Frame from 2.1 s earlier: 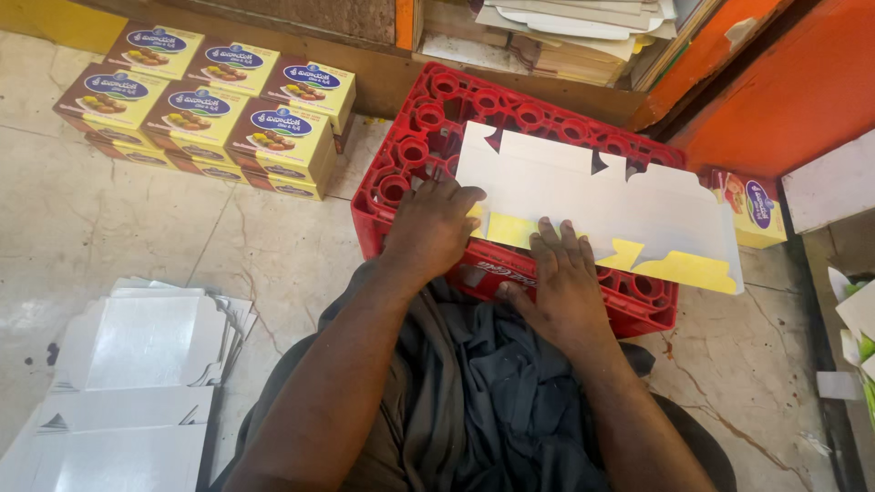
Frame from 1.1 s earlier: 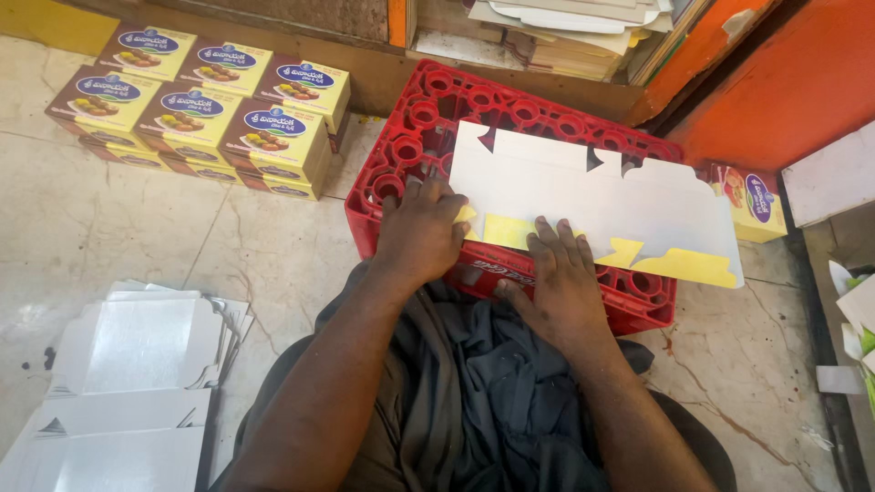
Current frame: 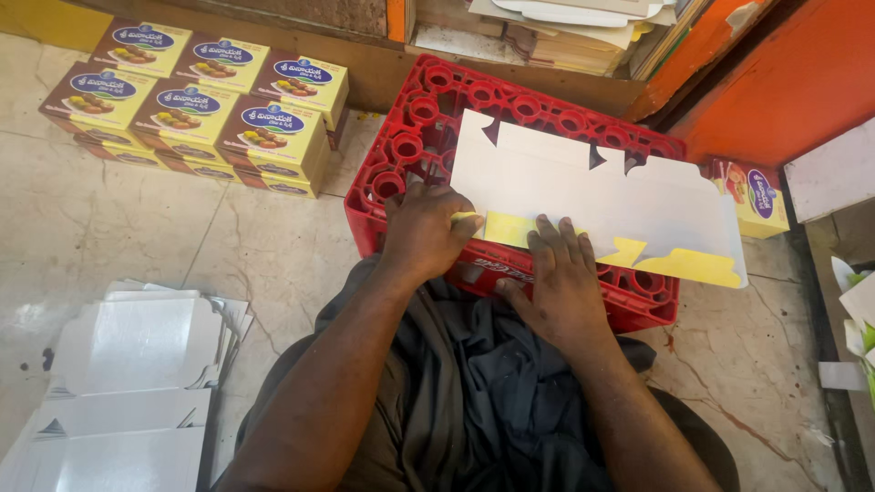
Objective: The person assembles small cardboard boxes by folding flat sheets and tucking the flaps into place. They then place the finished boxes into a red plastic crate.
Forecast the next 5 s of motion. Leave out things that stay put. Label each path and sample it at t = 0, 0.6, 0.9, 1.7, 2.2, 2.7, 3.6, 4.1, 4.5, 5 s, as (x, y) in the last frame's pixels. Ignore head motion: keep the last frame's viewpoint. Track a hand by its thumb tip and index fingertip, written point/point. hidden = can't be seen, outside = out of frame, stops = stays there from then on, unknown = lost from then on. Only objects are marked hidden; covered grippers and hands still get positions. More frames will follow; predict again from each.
white, yellow and red cardboard box blank: (595, 201) (595, 202) (594, 200) (604, 206) (605, 208) (604, 202) (603, 202) (602, 200) (612, 208) (611, 210)
left hand: (480, 223)/(470, 221) (478, 220)/(464, 196) (480, 222)/(462, 223) (516, 273)/(488, 257) (496, 267)/(487, 257) (498, 279)/(494, 267) (501, 282)/(499, 271) (494, 253)/(487, 244) (498, 238)/(481, 223) (491, 253)/(474, 211)
right hand: (502, 286)/(537, 237) (503, 284)/(537, 237) (504, 284)/(536, 238) (525, 267)/(529, 247) (514, 269)/(504, 261) (505, 289)/(517, 281) (513, 286)/(519, 283) (527, 254)/(535, 237) (519, 289)/(518, 245) (509, 294)/(516, 243)

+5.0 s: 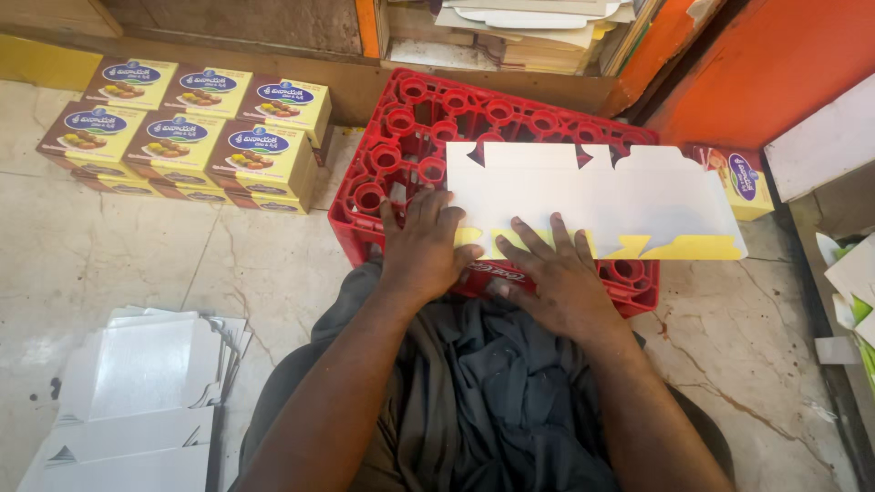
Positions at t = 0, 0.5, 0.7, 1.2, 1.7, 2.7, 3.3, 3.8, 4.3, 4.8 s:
white, yellow and red cardboard box blank: (591, 202) (588, 202) (568, 216) (589, 232) (570, 231) (577, 234) (581, 231) (581, 228) (580, 224) (572, 215)
left hand: (478, 252)/(459, 213) (467, 283)/(455, 217) (480, 256)/(464, 212) (578, 358)/(573, 328) (475, 299)/(470, 245) (476, 223)/(463, 187) (502, 263)/(473, 206) (486, 263)/(460, 206) (524, 288)/(516, 239) (519, 287)/(512, 230)
right hand: (498, 292)/(502, 241) (515, 287)/(520, 258) (546, 261)/(556, 270) (528, 270)/(559, 224) (556, 261)/(571, 249) (476, 306)/(497, 231) (492, 304)/(505, 236) (515, 295)/(526, 233) (567, 270)/(561, 243) (531, 268)/(544, 227)

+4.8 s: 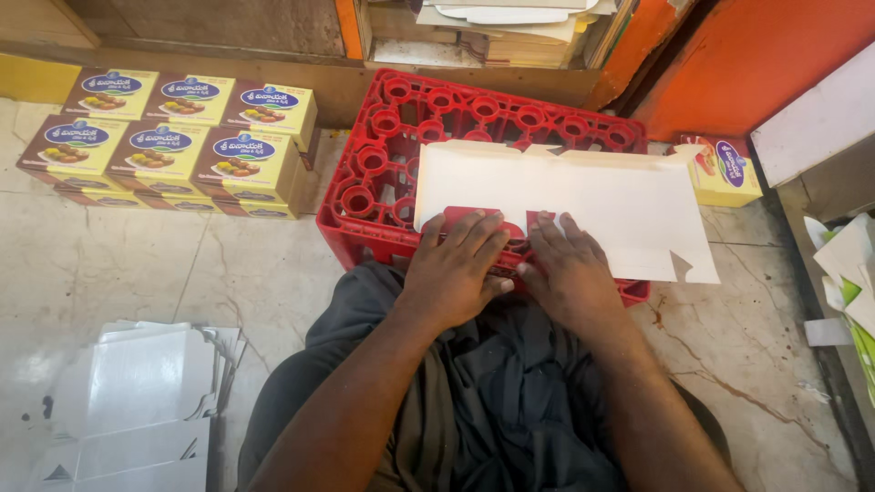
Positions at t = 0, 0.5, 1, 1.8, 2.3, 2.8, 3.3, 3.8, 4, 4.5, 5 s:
white, yellow and red cardboard box blank: (561, 212) (555, 208) (543, 211) (510, 193) (510, 192) (510, 195) (506, 195) (474, 193) (455, 191) (451, 189) (442, 187)
left hand: (510, 286)/(501, 229) (497, 270)/(472, 212) (529, 297)/(513, 230) (507, 273)/(481, 231) (508, 276)/(481, 231) (510, 289)/(485, 234) (512, 280)/(499, 228) (528, 299)/(511, 229) (522, 294)/(510, 230) (517, 281)/(505, 233) (503, 277)/(495, 232)
right hand: (522, 267)/(534, 225) (531, 287)/(543, 228) (527, 299)/(528, 237) (565, 245)/(568, 239) (561, 251)/(567, 245) (541, 240)/(553, 222) (536, 269)/(540, 223) (533, 281)/(543, 228) (545, 291)/(554, 234) (579, 240)/(589, 221) (570, 258)/(562, 245)

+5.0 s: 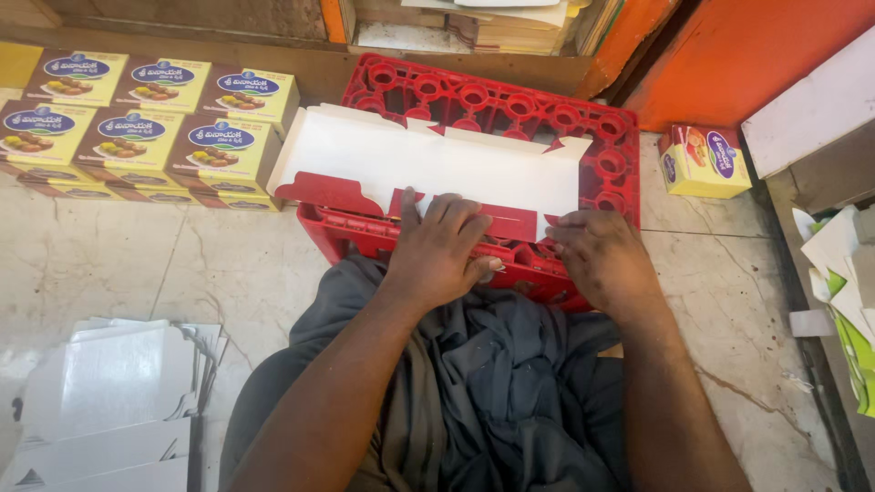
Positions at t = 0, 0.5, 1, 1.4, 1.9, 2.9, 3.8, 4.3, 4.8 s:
white, yellow and red cardboard box blank: (431, 175) (431, 171) (429, 179) (406, 218) (556, 207) (637, 218) (607, 249) (576, 284) (596, 245)
left hand: (494, 268)/(485, 221) (477, 260)/(457, 221) (380, 167)/(314, 147) (381, 186)/(347, 161) (493, 268)/(478, 201) (557, 270)/(565, 213) (518, 265)/(525, 277) (620, 384)/(604, 359) (611, 193)/(579, 153)
right hand: (561, 248)/(554, 234) (527, 250)/(541, 248) (484, 298)/(524, 278) (412, 373)/(455, 372) (513, 237)/(574, 169) (641, 195)/(700, 149) (718, 232)/(700, 212) (650, 354)/(575, 298) (667, 327)/(649, 295)

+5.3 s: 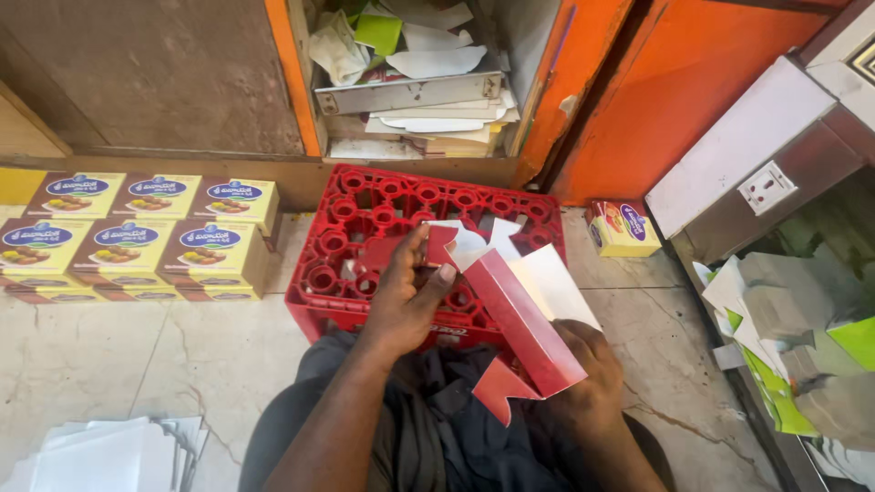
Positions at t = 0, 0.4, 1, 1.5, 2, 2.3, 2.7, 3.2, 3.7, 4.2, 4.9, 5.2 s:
white, yellow and red cardboard box blank: (492, 294) (413, 259) (438, 240) (409, 247) (420, 256) (420, 262) (423, 266) (424, 266) (426, 269) (450, 303) (421, 322) (414, 323)
left hand: (453, 266)/(426, 221) (393, 296)/(379, 277) (436, 259)/(426, 245) (438, 290)/(429, 265) (435, 297)/(434, 275) (439, 305)/(440, 285) (442, 306)/(440, 291) (443, 312)/(443, 295) (453, 330)/(446, 326) (470, 394)/(477, 356) (422, 258)/(413, 254) (411, 250)/(406, 246)
right hand: (537, 356)/(540, 330) (516, 305)/(533, 246) (537, 299)/(531, 274) (508, 293)/(508, 283) (502, 304)/(510, 296) (501, 307)/(507, 298) (501, 304)/(510, 298) (494, 314)/(501, 306) (520, 237)/(532, 216) (517, 274)/(519, 262) (503, 287)/(509, 270) (501, 293)/(497, 280)

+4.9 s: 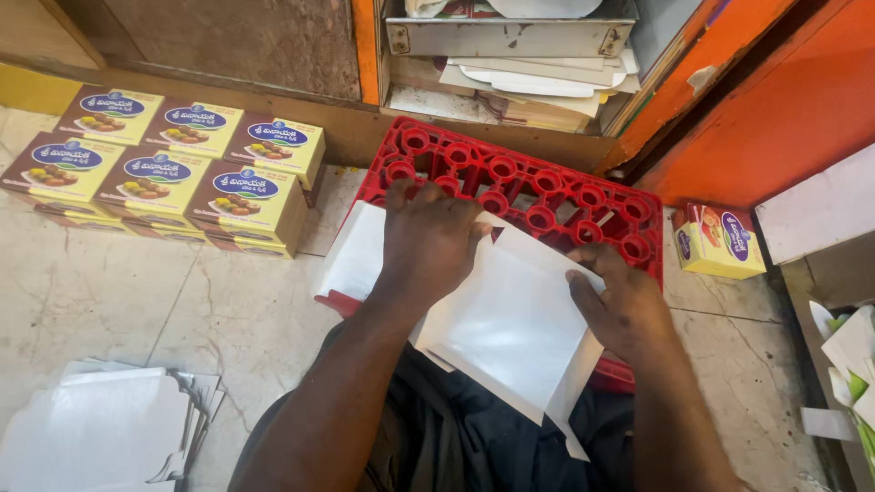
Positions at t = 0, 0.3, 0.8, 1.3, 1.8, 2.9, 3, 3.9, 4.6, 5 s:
white, yellow and red cardboard box blank: (468, 301) (461, 302) (483, 300) (485, 304) (484, 305) (578, 215) (590, 212) (635, 202) (641, 192) (662, 176)
left hand: (484, 228)/(473, 222) (474, 216)/(468, 210) (512, 248)/(524, 248) (508, 246)/(522, 252) (515, 260)/(529, 258) (556, 305)/(550, 243) (543, 330)/(543, 247) (532, 269)/(537, 261) (532, 273)/(540, 262) (529, 277)/(547, 267)
right hand: (571, 278)/(580, 258) (566, 283)/(565, 268) (588, 274)/(577, 268) (568, 284)/(577, 266) (557, 286)/(565, 275) (590, 254)/(592, 234) (605, 254)/(606, 234) (578, 257)/(610, 236) (566, 265)/(639, 237) (571, 270)/(672, 244)

